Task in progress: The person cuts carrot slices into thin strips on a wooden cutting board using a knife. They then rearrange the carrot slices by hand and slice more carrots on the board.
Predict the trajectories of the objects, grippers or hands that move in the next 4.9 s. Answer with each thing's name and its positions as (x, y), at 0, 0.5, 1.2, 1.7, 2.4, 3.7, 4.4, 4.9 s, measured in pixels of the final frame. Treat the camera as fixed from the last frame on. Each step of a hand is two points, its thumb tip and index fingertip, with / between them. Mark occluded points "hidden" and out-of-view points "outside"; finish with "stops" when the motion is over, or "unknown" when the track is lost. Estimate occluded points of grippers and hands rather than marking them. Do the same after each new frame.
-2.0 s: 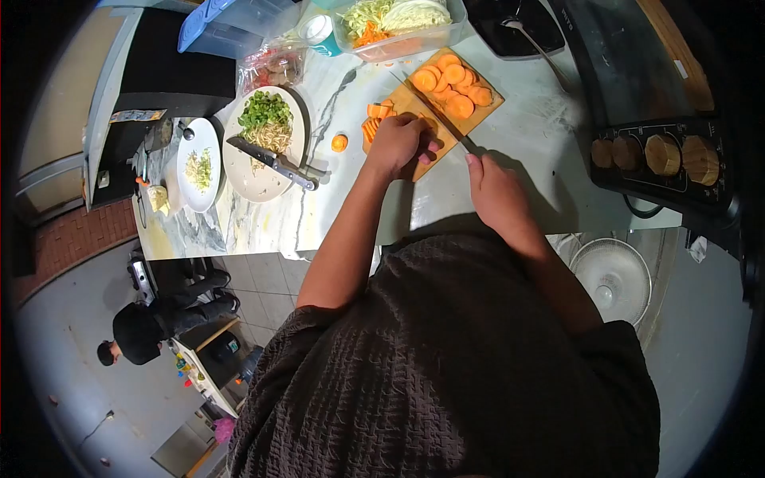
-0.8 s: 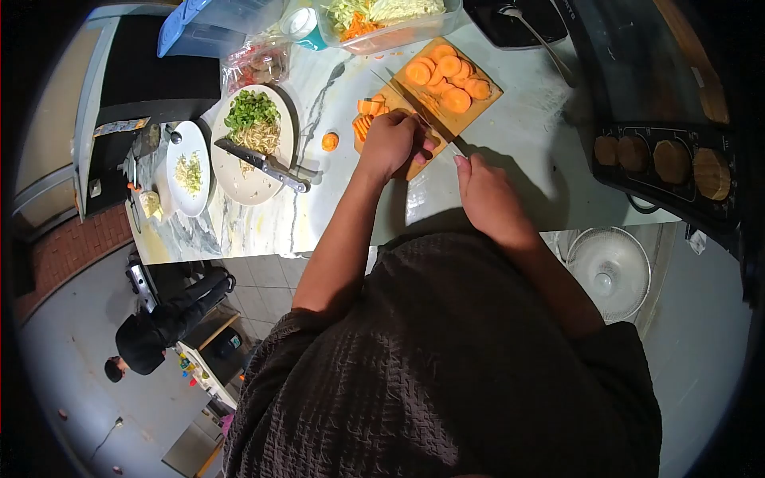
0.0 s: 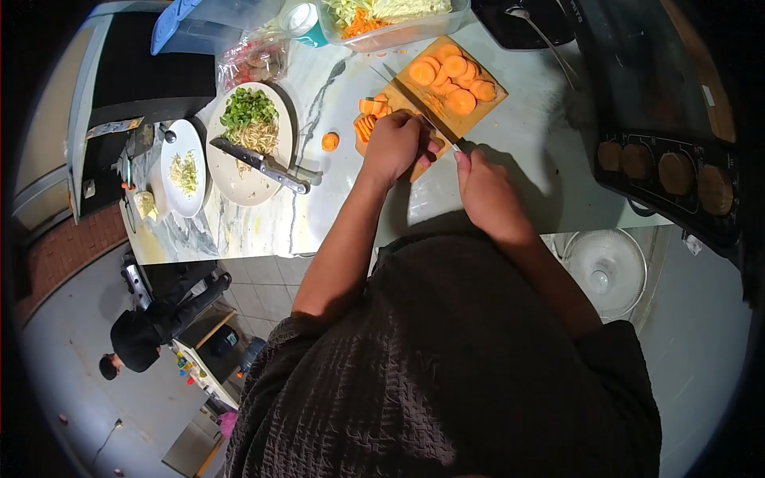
right hand: (459, 154)/(472, 169) (475, 165)/(486, 176) (469, 164)/(478, 177) (464, 165)/(475, 178) (465, 162)/(475, 177) (475, 165)/(484, 179) (466, 165)/(475, 179) (462, 166)/(473, 180)

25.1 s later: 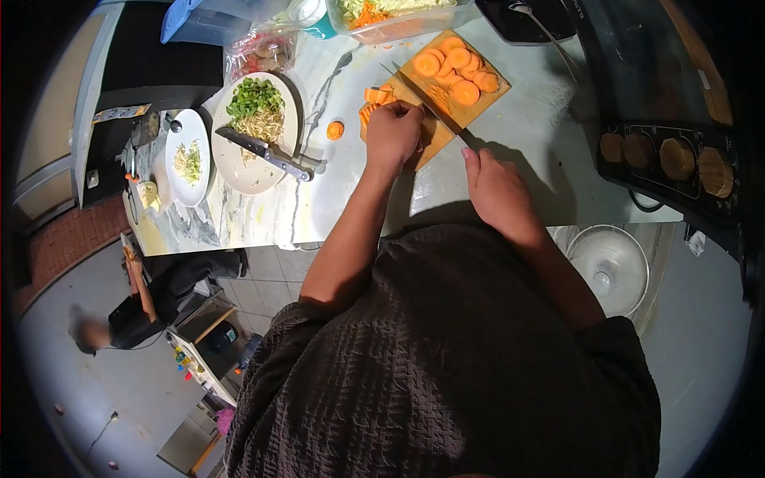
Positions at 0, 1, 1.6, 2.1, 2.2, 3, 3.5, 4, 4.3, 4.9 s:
long kitchen knife: (440, 115) (459, 111) (457, 123) (454, 122) (454, 123) (456, 109) (443, 122) (447, 113) (447, 109) (502, 94)
small stack of carrot slices: (366, 114) (366, 114) (366, 114) (366, 114) (366, 114) (366, 114) (378, 112) (382, 110) stops
left hand: (421, 106)/(421, 121) (417, 100)/(415, 111) (443, 106)/(404, 90) (440, 104)/(404, 84) (447, 107)/(413, 86) (357, 84)/(351, 82) (376, 92)/(358, 87) (385, 99)/(359, 90) (388, 99)/(369, 91) (380, 93)/(367, 90)
right hand: (467, 152)/(480, 169) (489, 147)/(502, 156) (479, 149)/(500, 147) (478, 149)/(500, 152) (478, 150)/(499, 151) (487, 145)/(503, 153) (475, 158)/(486, 172) (479, 152)/(491, 166) (479, 151)/(489, 162) (526, 143)/(538, 144)

